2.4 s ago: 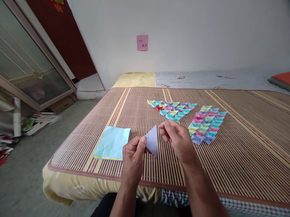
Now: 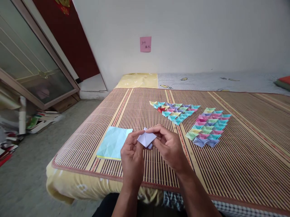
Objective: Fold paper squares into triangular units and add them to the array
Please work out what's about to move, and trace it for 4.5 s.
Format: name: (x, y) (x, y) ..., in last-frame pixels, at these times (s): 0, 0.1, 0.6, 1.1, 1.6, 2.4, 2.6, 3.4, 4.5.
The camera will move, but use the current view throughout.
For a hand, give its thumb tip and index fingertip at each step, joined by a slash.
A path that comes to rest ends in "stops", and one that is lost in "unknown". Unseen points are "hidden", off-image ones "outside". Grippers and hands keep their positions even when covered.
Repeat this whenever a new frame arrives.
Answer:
lavender folded paper: (147, 139) (146, 139) (145, 137) (153, 141) (155, 141) (153, 138) (147, 136) (147, 140) (149, 146)
left hand: (144, 137)/(145, 132) (142, 137)/(144, 132) (146, 138)/(146, 135) (151, 145)/(158, 148) (156, 148)/(161, 154) (153, 142)/(152, 138) (148, 139)/(147, 135) (144, 136)/(143, 137) (149, 138)/(148, 139)
right hand: (151, 138)/(146, 133) (151, 141)/(147, 135) (153, 138)/(148, 131) (153, 130)/(154, 137) (156, 130)/(156, 136) (159, 131)/(154, 125) (159, 141)/(150, 137) (151, 134)/(150, 139) (151, 140)/(153, 145)

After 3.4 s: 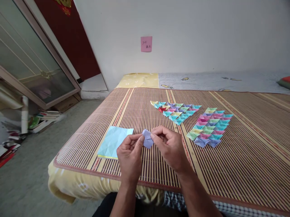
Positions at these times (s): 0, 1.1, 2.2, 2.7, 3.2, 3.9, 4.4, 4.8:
lavender folded paper: (148, 139) (150, 146) (148, 146) (149, 147) (152, 149) (152, 148) (153, 142) (150, 137)
left hand: (145, 135)/(144, 137) (150, 138)/(149, 139) (143, 136)/(143, 143) (146, 137)/(144, 143) (150, 139)/(147, 145) (148, 139)/(146, 146) (149, 139)/(147, 144) (144, 136)/(143, 142)
right hand: (151, 134)/(151, 139) (152, 140)/(154, 144) (146, 140)/(151, 146) (151, 137)/(160, 148) (147, 138)/(155, 149) (148, 137)/(155, 145) (148, 138)/(156, 146) (145, 142)/(147, 144)

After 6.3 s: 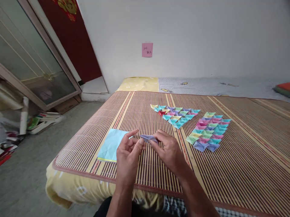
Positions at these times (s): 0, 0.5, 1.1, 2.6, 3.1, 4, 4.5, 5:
lavender folded paper: (149, 138) (145, 140) (142, 137) (144, 148) (141, 145) (144, 147) (144, 148) (145, 141)
left hand: (143, 138)/(139, 132) (145, 141)/(147, 140) (141, 140)/(140, 138) (146, 142)/(145, 146) (141, 139)/(140, 144) (145, 141)/(145, 145) stops
right hand: (150, 138)/(152, 146) (150, 139)/(146, 143) (147, 139)/(145, 140) (148, 146)/(152, 151) (145, 143)/(147, 151) (149, 141)/(155, 152) (147, 141)/(151, 152) (151, 137)/(156, 151)

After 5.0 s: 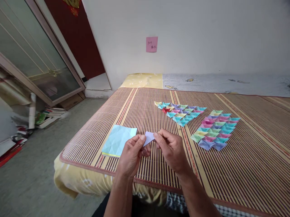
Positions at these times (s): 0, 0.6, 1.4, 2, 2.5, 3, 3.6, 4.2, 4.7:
lavender folded paper: (149, 137) (148, 135) (144, 137) (144, 138) (146, 141) (151, 141) (154, 140) (144, 136) (152, 146)
left hand: (148, 136)/(148, 143) (152, 137)/(149, 144) (148, 137)/(145, 144) (150, 137)/(147, 145) (154, 139)/(149, 148) (154, 138)/(155, 146) (148, 136)/(150, 148) (148, 136)/(144, 143) (152, 139)/(148, 146)
right hand: (155, 133)/(160, 147) (155, 133)/(158, 147) (151, 138)/(150, 145) (149, 140)/(156, 150) (148, 139)/(152, 145) (153, 133)/(155, 141) (155, 132)/(156, 140) (150, 136)/(150, 143) (155, 135)/(161, 145)

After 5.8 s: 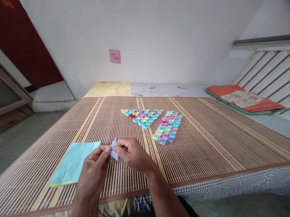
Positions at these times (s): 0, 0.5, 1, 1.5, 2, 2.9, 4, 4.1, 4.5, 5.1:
lavender folded paper: (115, 149) (110, 149) (110, 147) (109, 144) (109, 143) (110, 146) (115, 146) (115, 146) (113, 144) (110, 145)
left hand: (113, 147)/(112, 151) (110, 147)/(109, 153) (108, 146)/(108, 153) (108, 146)/(107, 153) (110, 143)/(108, 150) (109, 143)/(108, 151) (110, 144)/(113, 151) (112, 145)/(114, 144) (112, 145)/(108, 141) (110, 145)/(109, 142)
right hand: (112, 148)/(124, 155) (109, 152)/(120, 156) (109, 150)/(119, 155) (109, 151)/(117, 157) (112, 152)/(119, 156) (114, 144)/(117, 150) (114, 148)/(113, 146) (115, 146)/(111, 145) (116, 142)/(111, 142) (114, 144)/(111, 143)

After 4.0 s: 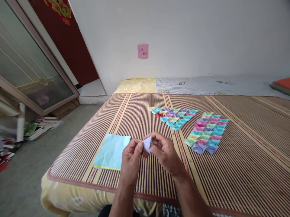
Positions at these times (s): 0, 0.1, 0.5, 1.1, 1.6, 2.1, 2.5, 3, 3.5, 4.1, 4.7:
lavender folded paper: (147, 144) (147, 144) (145, 141) (143, 141) (141, 142) (142, 145) (142, 146) (144, 146) (146, 147) (143, 148) (149, 154)
left hand: (143, 141)/(145, 148) (144, 142)/(146, 141) (144, 142)/(140, 137) (143, 142)/(141, 138) (141, 142)/(140, 141) (141, 142)/(139, 145) (140, 142)/(138, 146) (146, 145)/(142, 142) (144, 142)/(144, 150) (142, 142)/(141, 150) (148, 149)/(144, 156)
right hand: (147, 145)/(145, 143) (147, 144)/(143, 142) (148, 140)/(144, 139) (146, 141)/(143, 139) (145, 142)/(141, 142) (144, 141)/(145, 145) (143, 142)/(144, 146) (144, 142)/(144, 144) (145, 139)/(146, 146) (143, 145)/(149, 152) (146, 147)/(154, 153)

